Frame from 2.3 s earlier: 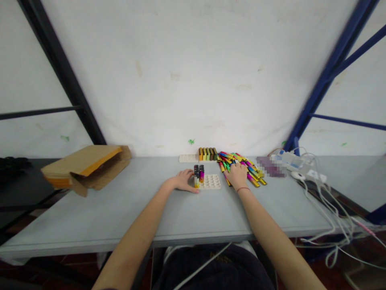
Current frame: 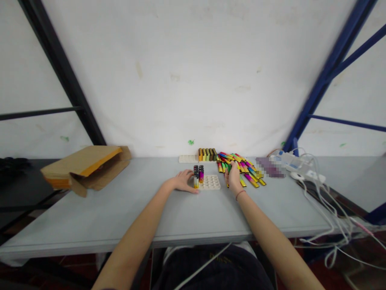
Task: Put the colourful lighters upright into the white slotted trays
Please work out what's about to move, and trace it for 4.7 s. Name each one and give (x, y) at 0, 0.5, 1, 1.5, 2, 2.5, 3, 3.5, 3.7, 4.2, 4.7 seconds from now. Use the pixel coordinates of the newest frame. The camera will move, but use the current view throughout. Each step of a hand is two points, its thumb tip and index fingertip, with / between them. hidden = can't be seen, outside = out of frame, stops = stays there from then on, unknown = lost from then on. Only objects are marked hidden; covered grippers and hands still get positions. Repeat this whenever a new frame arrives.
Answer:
green and yellow lighter: hidden hidden (220, 165) (203, 180) stops
magenta and yellow lighter: hidden hidden hidden hidden hidden (224, 176) (224, 170) (227, 170) (227, 171) stops

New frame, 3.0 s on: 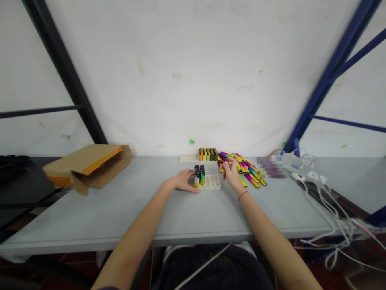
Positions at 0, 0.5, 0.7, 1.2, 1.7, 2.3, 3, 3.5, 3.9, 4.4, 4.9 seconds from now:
magenta and yellow lighter: (224, 170) (227, 170) (228, 171) (229, 171) (231, 171) (231, 171) (206, 179) (204, 180) stops
blue and yellow lighter: hidden hidden hidden hidden hidden hidden hidden hidden hidden (232, 177) (232, 164)
right hand: (225, 162)/(225, 162) (230, 159)/(226, 171) (229, 161)/(228, 173) (233, 161)/(229, 173) (234, 162)/(230, 172) (234, 162)/(231, 172) (208, 177)/(206, 176) (205, 179)/(205, 174) (216, 168)/(215, 166) (233, 171)/(234, 170) (231, 161)/(231, 165)

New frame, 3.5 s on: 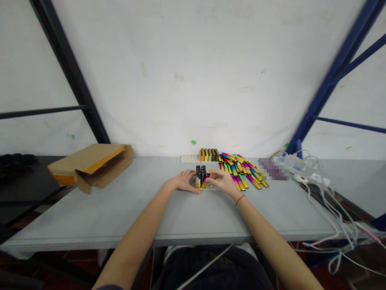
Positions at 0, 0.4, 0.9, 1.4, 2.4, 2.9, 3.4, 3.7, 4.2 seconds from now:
blue and yellow lighter: hidden hidden (234, 178) (234, 165) (237, 168) (229, 168) (222, 168) (217, 168) (210, 173)
right hand: (207, 180)/(207, 175) (217, 168)/(216, 167) (234, 171)/(236, 171) (232, 162)/(232, 165) (240, 159)/(229, 167) unknown

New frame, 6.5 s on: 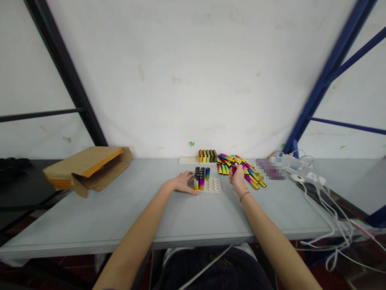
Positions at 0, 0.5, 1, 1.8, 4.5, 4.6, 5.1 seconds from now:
magenta and yellow lighter: (238, 183) (238, 183) (238, 183) (238, 183) (231, 171) (232, 172) (225, 171)

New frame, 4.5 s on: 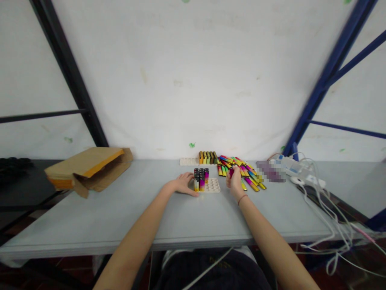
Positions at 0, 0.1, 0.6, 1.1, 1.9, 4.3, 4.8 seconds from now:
magenta and yellow lighter: (231, 173) (232, 173) (225, 173) (209, 178) stops
right hand: (235, 164)/(230, 175) (236, 165)/(231, 175) (227, 165)/(225, 172) (211, 175)/(210, 172) (230, 171)/(230, 170) unknown

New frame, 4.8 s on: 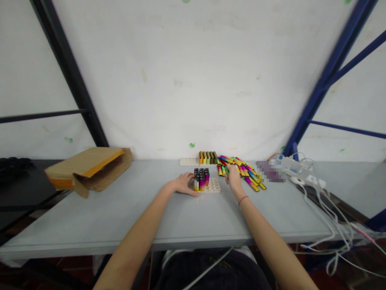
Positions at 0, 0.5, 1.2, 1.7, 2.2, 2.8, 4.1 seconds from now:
magenta and yellow lighter: (252, 184) (252, 184) (246, 182) (242, 180) (235, 171) (242, 171) (242, 171)

